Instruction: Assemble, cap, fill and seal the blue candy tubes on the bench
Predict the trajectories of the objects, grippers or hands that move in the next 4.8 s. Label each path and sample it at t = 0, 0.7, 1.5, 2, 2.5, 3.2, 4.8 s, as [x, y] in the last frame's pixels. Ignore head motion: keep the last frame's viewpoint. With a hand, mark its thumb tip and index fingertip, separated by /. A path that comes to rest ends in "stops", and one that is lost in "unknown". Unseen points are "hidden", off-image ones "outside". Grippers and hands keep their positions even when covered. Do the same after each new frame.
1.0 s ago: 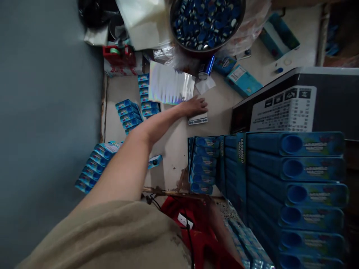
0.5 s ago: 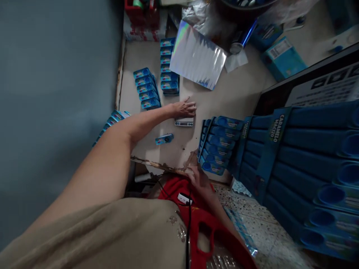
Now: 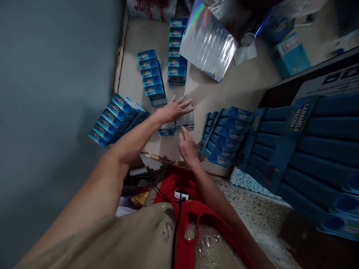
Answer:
single blue candy tube: [167, 131] [167, 133] [165, 117] [178, 113] [177, 113] [185, 114] [185, 114]
left hand: [179, 118]/[192, 113] [162, 139]/[165, 128] [166, 122]/[162, 115] [176, 117]/[177, 109] [174, 119]/[175, 110] [184, 120]/[175, 107] [173, 120]/[171, 113]
right hand: [181, 136]/[182, 129] [176, 131]/[182, 126] [181, 144]/[186, 134] [185, 153]/[188, 142] [187, 155]/[190, 144] [189, 155]/[191, 147] unknown

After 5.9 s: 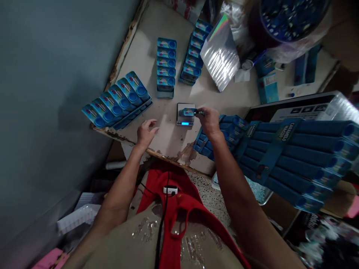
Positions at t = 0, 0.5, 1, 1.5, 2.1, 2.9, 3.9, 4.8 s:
single blue candy tube: [190, 112] [191, 112] [191, 112] [194, 110] [179, 109] [155, 121] [145, 118] [145, 118]
left hand: [158, 129]/[157, 122] [159, 129]/[160, 122] [159, 129]/[160, 123] [193, 119]/[198, 102] [180, 115]/[177, 106] [156, 125]/[153, 118] [161, 138]/[165, 134] [167, 143]/[169, 140]
right hand: [197, 114]/[196, 111] [207, 113]/[207, 112] [204, 112]/[205, 112] [184, 159]/[182, 158] [197, 178]/[191, 173] [180, 135]/[178, 124] [299, 1]/[292, 3] [204, 58]/[204, 62]

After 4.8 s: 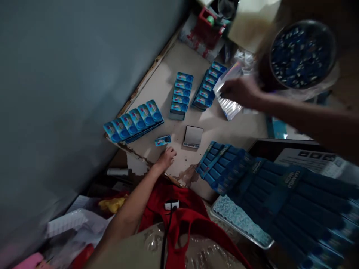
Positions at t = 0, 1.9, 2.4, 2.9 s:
small silver digital scale: [193, 137] hidden [251, 123] [258, 123]
left hand: [173, 160]/[175, 157] [183, 137]/[183, 128] [183, 139]/[182, 129] [184, 140]/[184, 129]

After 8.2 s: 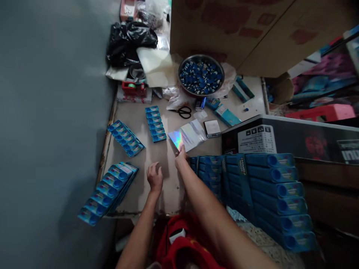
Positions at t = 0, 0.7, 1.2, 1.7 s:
holographic sticker sheet: [187, 137] [177, 102] [169, 75] [172, 81]

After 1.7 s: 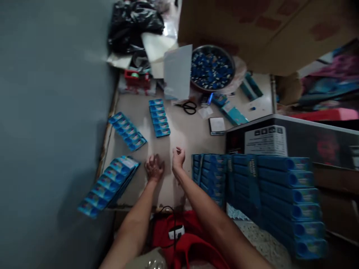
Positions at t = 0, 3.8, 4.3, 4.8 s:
left hand: [161, 163]/[156, 156] [137, 208]/[139, 211] [128, 172]/[115, 173] [128, 172]/[115, 175]
right hand: [173, 149]/[175, 147] [215, 250]/[210, 236] [231, 90]/[236, 98] unknown

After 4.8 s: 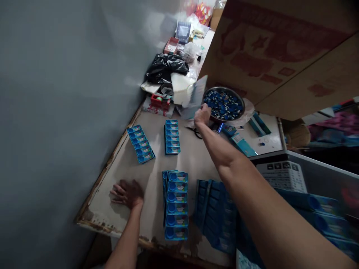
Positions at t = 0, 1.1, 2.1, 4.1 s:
holographic sticker sheet: hidden [170, 192] [176, 196] [123, 204]
left hand: [134, 182]/[121, 182] [158, 205]/[157, 192] [146, 208]/[152, 201] [170, 178]/[164, 174]

